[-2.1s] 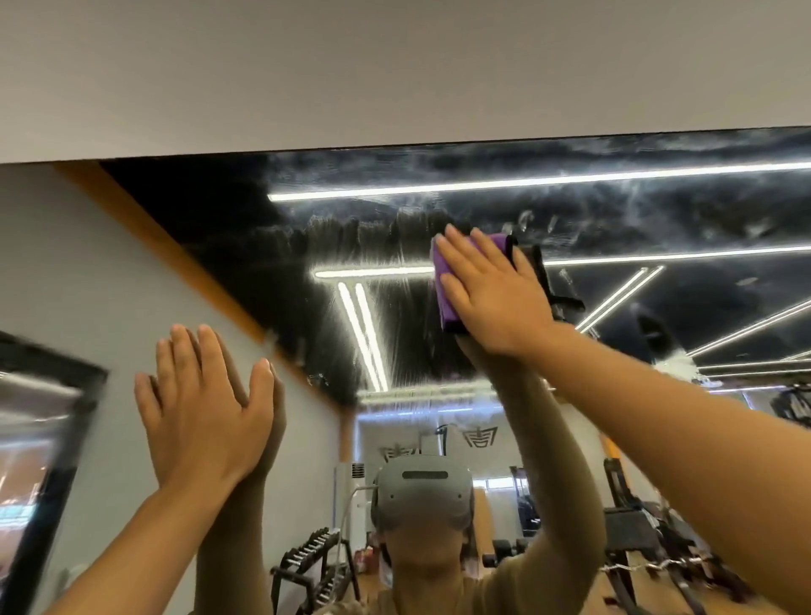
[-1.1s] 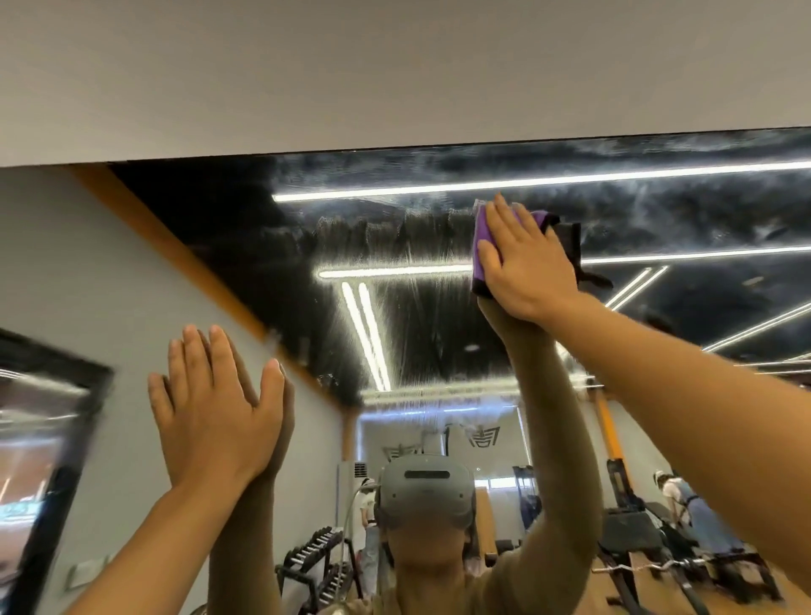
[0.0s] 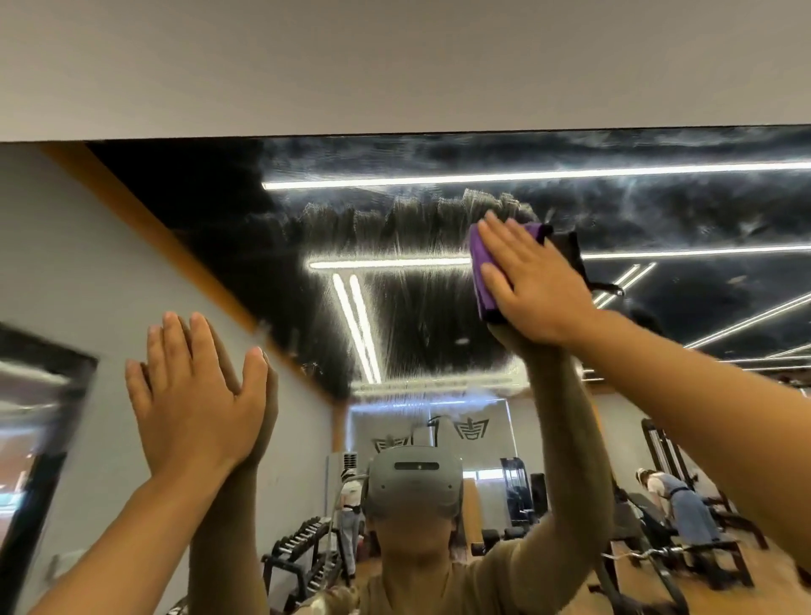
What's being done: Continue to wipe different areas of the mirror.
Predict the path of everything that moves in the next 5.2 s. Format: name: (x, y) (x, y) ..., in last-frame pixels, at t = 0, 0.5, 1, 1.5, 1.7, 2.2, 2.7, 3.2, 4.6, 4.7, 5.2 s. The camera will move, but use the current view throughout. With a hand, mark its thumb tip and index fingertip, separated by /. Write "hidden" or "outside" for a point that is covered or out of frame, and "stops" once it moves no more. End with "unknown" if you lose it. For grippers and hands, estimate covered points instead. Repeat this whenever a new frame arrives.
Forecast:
purple cleaning cloth with black trim: (514, 270) (494, 289) (473, 273) (412, 317) (470, 292) (525, 400) (547, 398) (529, 302) (514, 514) (498, 404) (468, 574)
left hand: (252, 352)/(187, 315) (252, 351)/(188, 316) (250, 351)/(187, 318) (251, 350)/(189, 315) (250, 350)/(188, 316) (250, 352)/(187, 314) (248, 352)/(189, 316) (260, 390)/(213, 335) (257, 467)/(223, 392) (257, 466)/(222, 393) (250, 467)/(223, 393)
right hand: (479, 262)/(480, 218) (471, 286)/(457, 242) (447, 263)/(437, 223) (372, 329)/(363, 279) (437, 299)/(424, 252) (483, 416)/(477, 350) (502, 406)/(499, 343) (488, 297)/(491, 249) (461, 528)/(453, 450) (452, 414)/(446, 352) (422, 595)/(416, 504)

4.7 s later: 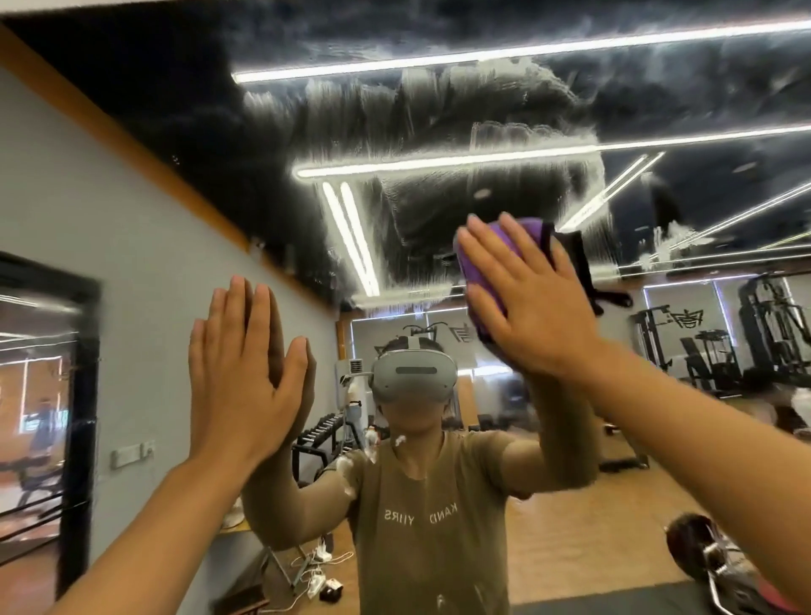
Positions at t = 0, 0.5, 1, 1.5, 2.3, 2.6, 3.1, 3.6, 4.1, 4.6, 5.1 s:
purple cleaning cloth with black trim: (513, 275) (488, 408) (498, 213) (460, 332) (455, 354) (469, 261) (470, 252) (415, 457) (440, 240) (374, 411) (342, 369)
left hand: (300, 338)/(255, 280) (295, 339)/(255, 280) (292, 338)/(254, 280) (290, 339)/(254, 281) (288, 350)/(255, 286) (283, 354)/(254, 288) (282, 357)/(255, 291) (280, 358)/(254, 293) (257, 383)/(240, 315) (254, 389)/(241, 320) (237, 403)/(223, 333)
right hand: (471, 287)/(463, 232) (451, 426)/(442, 362) (453, 212)/(456, 160) (429, 357)/(399, 308) (435, 384)/(400, 337) (422, 271)/(422, 214) (435, 260)/(426, 205) (390, 495)/(361, 434) (389, 242)/(395, 190) (352, 448)/(315, 406) (305, 389)/(291, 331)

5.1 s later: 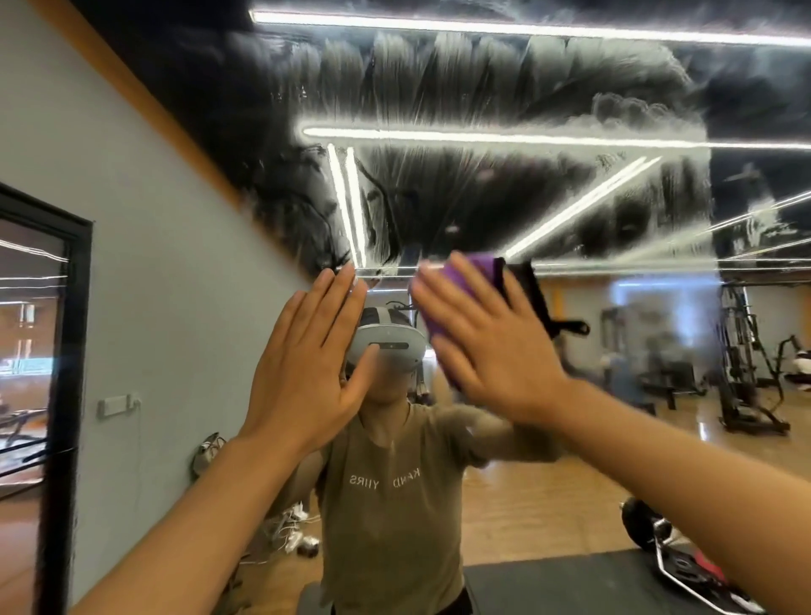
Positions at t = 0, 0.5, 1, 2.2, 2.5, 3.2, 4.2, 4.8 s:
purple cleaning cloth with black trim: (473, 317) (472, 252) (440, 406) (379, 274) (359, 206) (344, 172) (353, 227) (358, 367)
left hand: (373, 340)/(356, 273) (357, 342)/(342, 274) (356, 345)/(338, 275) (254, 353)/(240, 284) (252, 350)/(239, 286) (249, 354)/(240, 286) (247, 358)/(236, 290) (257, 361)/(237, 288)
right hand: (436, 333)/(420, 277) (440, 274)/(412, 231) (418, 446)/(378, 397) (355, 307)/(314, 271) (317, 218)/(302, 166) (303, 182)/(286, 129) (311, 241)/(299, 187) (336, 411)/(292, 372)

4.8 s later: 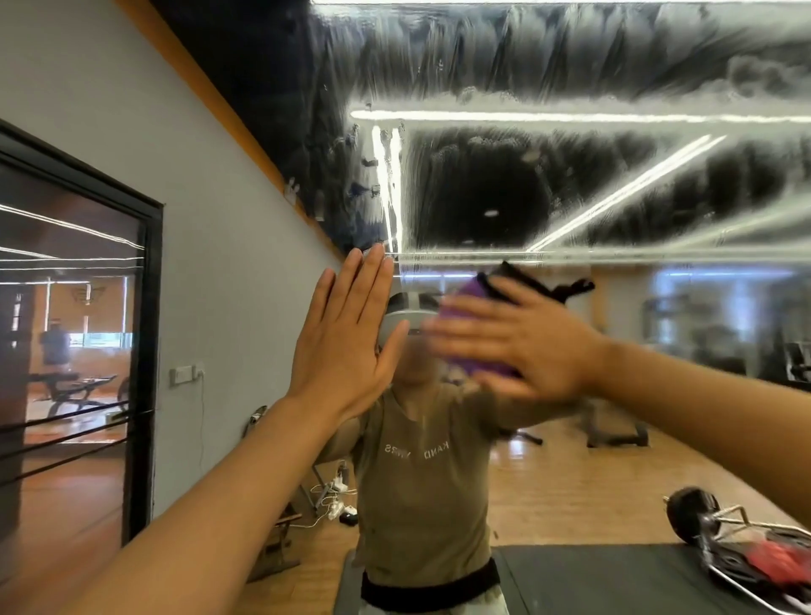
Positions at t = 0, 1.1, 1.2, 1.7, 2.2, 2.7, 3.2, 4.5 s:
purple cleaning cloth with black trim: (492, 326) (561, 254) (555, 295) (573, 344) (600, 383) (663, 222) (662, 438) (772, 253)
left hand: (403, 316)/(383, 251) (429, 315)/(388, 250) (431, 314)/(410, 250) (456, 330)/(450, 272) (456, 330)/(449, 274) (458, 329)/(446, 275) (494, 323)/(450, 274) (511, 327)/(458, 278)
right hand: (470, 365)/(428, 328) (519, 265)/(515, 211) (516, 310)/(508, 255) (548, 376)/(513, 329) (558, 411)/(540, 353) (626, 246)/(601, 194) (643, 478)/(602, 434) (731, 265)/(711, 216)

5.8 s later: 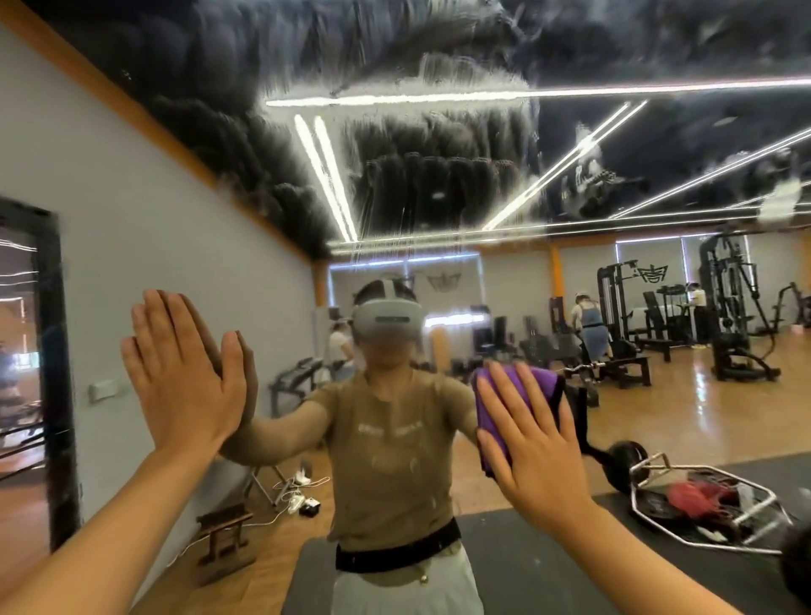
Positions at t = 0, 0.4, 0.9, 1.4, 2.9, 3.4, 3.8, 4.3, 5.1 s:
purple cleaning cloth with black trim: (523, 416) (508, 344) (514, 406) (500, 326) (540, 485) (513, 366) (511, 398) (507, 413) (452, 362)
right hand: (483, 425)/(485, 370) (468, 355)/(465, 304) (474, 415)/(481, 361) (459, 337)/(459, 284) (497, 485)/(502, 429) (473, 371)/(483, 319) (470, 408)/(471, 350) (464, 422)/(473, 363) (408, 374)/(416, 317)

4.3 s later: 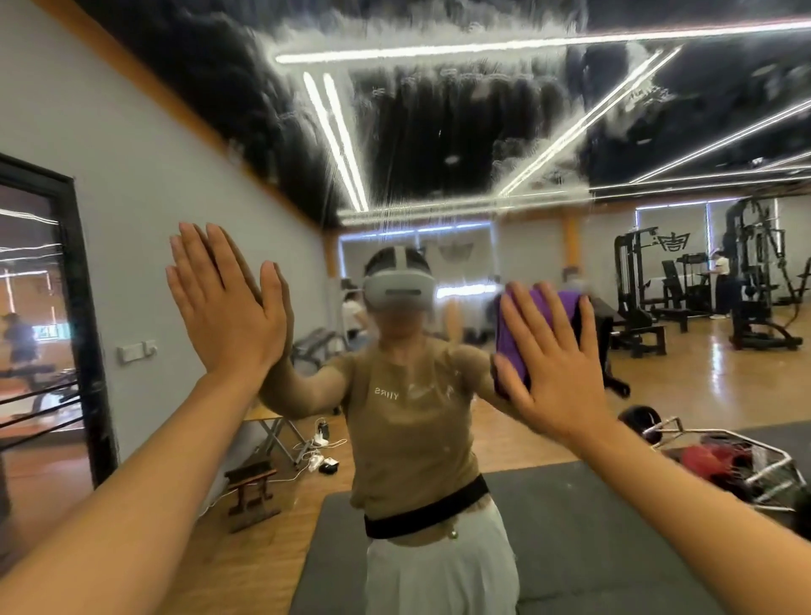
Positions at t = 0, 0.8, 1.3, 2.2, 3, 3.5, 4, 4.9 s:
purple cleaning cloth with black trim: (545, 341) (490, 292) (473, 300) (432, 246) (400, 330) (342, 441) (338, 212) (263, 209)
left hand: (263, 263)/(199, 224) (263, 262)/(199, 223) (263, 261)/(199, 224) (259, 276)/(204, 227) (246, 296)/(212, 236) (220, 308)/(212, 246) (182, 302)/(192, 254) (154, 294)/(137, 236)
right hand: (501, 352)/(510, 294) (445, 304)/(453, 247) (439, 309)/(427, 259) (403, 265)/(380, 222) (372, 358)/(340, 324) (317, 473)/(284, 431) (296, 212)/(300, 158) (222, 220)/(215, 166)

